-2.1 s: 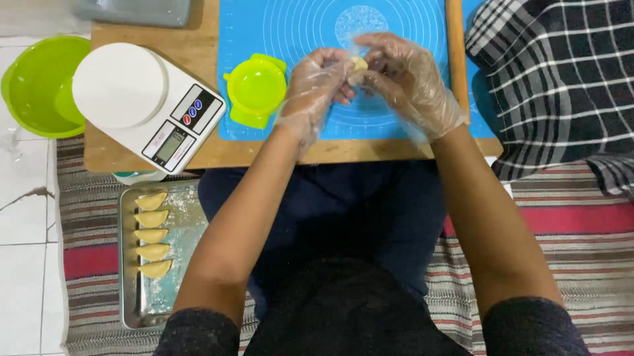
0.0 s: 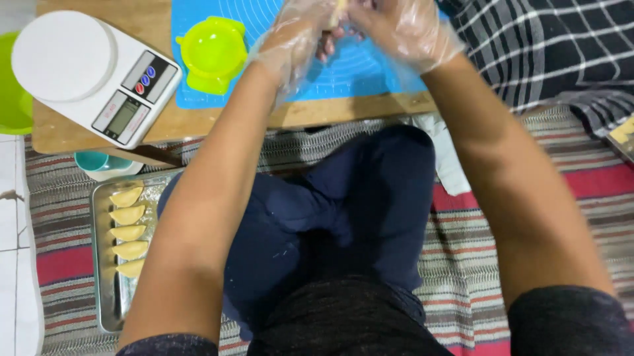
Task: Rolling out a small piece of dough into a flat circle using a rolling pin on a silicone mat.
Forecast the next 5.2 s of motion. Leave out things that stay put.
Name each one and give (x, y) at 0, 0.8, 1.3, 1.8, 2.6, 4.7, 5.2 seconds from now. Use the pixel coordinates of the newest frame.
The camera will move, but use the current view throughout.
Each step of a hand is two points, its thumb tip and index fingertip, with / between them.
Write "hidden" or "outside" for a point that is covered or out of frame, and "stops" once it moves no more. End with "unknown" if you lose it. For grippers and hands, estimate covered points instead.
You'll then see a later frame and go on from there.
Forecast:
small dough ball: (339, 12) outside outside outside stops
crumpled clear plastic glove: (411, 30) (370, 31) outside outside (305, 67) (71, 294) (47, 211)
left hand: (337, 3)/(343, 22) outside outside (354, 22)/(349, 25) outside (78, 300)/(69, 307) (32, 217)/(39, 219)
right hand: (350, 9)/(352, 16) (321, 8)/outside outside outside (370, 149)/(367, 134) (510, 141)/(503, 130) (459, 139)/(460, 130)

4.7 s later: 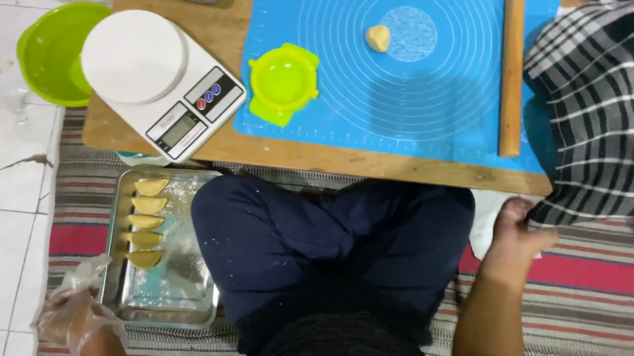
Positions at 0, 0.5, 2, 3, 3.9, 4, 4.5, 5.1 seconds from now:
crumpled clear plastic glove: (84, 277) (77, 192) hidden (88, 179) stops
clear plastic glove: hidden (477, 189) (497, 225) (477, 281) (417, 160) (423, 160) (449, 141) (442, 151)
left hand: (93, 290)/(83, 296) (64, 204)/(70, 207) outside/(15, 158) (272, 249)/(269, 177) (356, 134)/(358, 125) (352, 131)/(336, 119) (470, 199)/(470, 188) (456, 205)/(464, 200)
right hand: (552, 213)/(547, 200) (509, 215)/(511, 205) (531, 250)/(535, 242) (543, 285)/(538, 280) (448, 185)/(464, 174) (458, 182)/(476, 172) (493, 201)/(500, 153) (468, 239)/(461, 224)

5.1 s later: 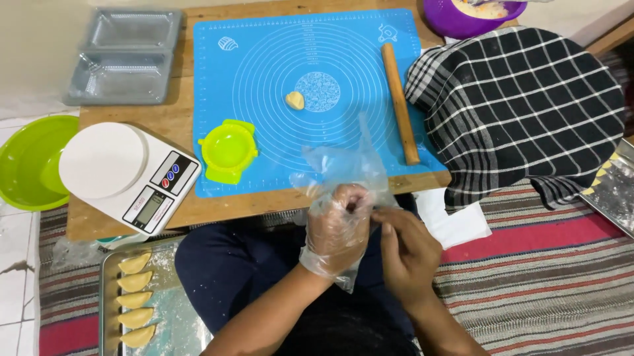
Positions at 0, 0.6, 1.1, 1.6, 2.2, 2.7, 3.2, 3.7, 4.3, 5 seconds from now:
clear plastic glove: (347, 168) (354, 179) (369, 181) (369, 192) (368, 197) (386, 196) (381, 193) (374, 193) (377, 195) (365, 194)
left hand: (367, 205)/(367, 199) (381, 204)/(386, 214) (387, 213)/(391, 223) (396, 221)/(388, 224) (406, 231)/(396, 226) (418, 229)/(408, 217) (396, 219)/(380, 226) (394, 228)/(399, 213) (398, 240)/(390, 219) (391, 244)/(384, 249)
right hand: (384, 228)/(377, 218) (380, 204)/(368, 203) (391, 189)/(383, 193) (387, 191)/(379, 192) (390, 205)/(369, 209) (392, 220)/(384, 220) (382, 217)/(380, 225) (397, 219)/(374, 226) (404, 197)/(375, 195) (394, 193)/(366, 181)

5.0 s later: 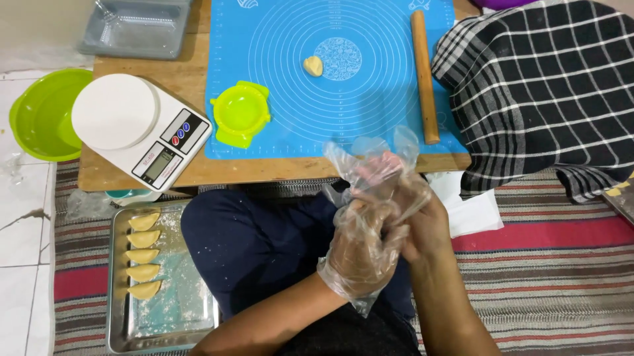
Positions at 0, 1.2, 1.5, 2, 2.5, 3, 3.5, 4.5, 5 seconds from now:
clear plastic glove: (381, 170) (388, 166) (372, 174) (379, 180) (379, 179) (397, 170) (409, 166) (409, 172) (429, 174)
left hand: (403, 223)/(396, 227) (384, 188)/(376, 193) (396, 195)/(380, 211) (395, 197)/(384, 209) (397, 203)/(390, 212) (395, 215)/(393, 221) (392, 201)/(395, 203) (396, 213)/(399, 219) (411, 219)/(412, 224)
right hand: (412, 172)/(383, 157) (361, 187)/(363, 174) (383, 194)/(372, 212) (389, 204)/(379, 214) (387, 199)/(370, 209) (392, 204)/(387, 194) (366, 189)/(369, 165) (384, 192)/(378, 182) (386, 173)/(413, 144)

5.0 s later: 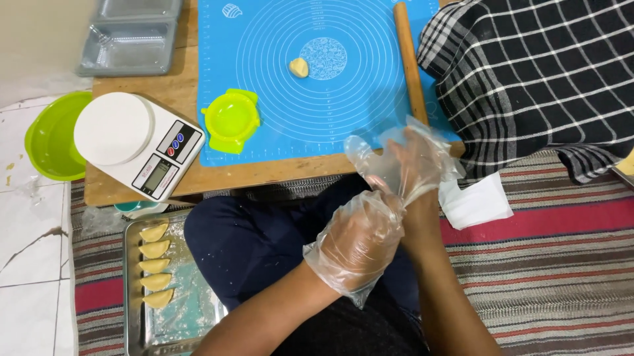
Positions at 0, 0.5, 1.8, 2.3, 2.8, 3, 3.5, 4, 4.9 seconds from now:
clear plastic glove: (411, 163) (399, 170) (401, 171) (401, 163) (409, 171) (410, 169) (424, 169) (434, 165) (393, 146)
left hand: (394, 210)/(395, 215) (410, 218)/(408, 222) (339, 139)/(334, 142) (394, 207)/(391, 205) (347, 157)/(349, 154) (344, 159)/(345, 142) (361, 169)/(366, 161) (352, 163)/(363, 139) (404, 192)/(389, 190)
right hand: (370, 166)/(396, 135) (381, 178)/(386, 145) (445, 168)/(391, 132) (440, 162)/(398, 125) (455, 166)/(405, 137) (452, 169)/(402, 141) (474, 164)/(424, 139) (476, 161)/(424, 130) (442, 137)/(404, 118)

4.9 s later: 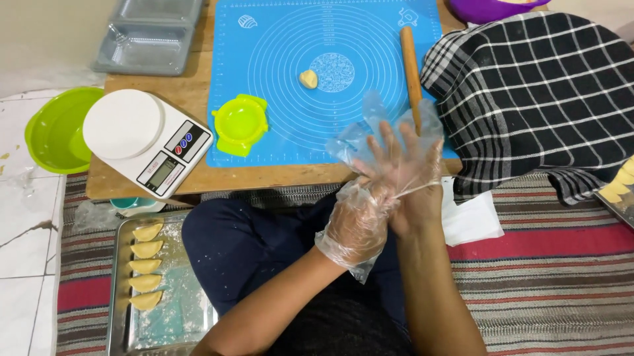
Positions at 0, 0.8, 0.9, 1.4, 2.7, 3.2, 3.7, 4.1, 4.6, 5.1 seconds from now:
clear plastic glove: (396, 153) (399, 150) (393, 150) (400, 129) (374, 137) (355, 131) (384, 135) (377, 133) (372, 133) (358, 131)
left hand: (404, 197)/(390, 195) (392, 198)/(377, 212) (398, 183)/(378, 205) (389, 152)/(392, 149) (356, 153)/(356, 147) (326, 160)/(340, 132) (383, 190)/(377, 177) (353, 166)/(361, 172) (386, 167)/(377, 161) (380, 174)/(376, 171)
right hand: (443, 147)/(407, 128) (436, 142)/(414, 117) (429, 142)/(402, 126) (384, 125)/(380, 95) (337, 165)/(339, 126) (334, 148)/(345, 148) (371, 120)/(378, 82) (361, 130)/(364, 104) (382, 125)/(369, 106) (370, 120)/(356, 109)

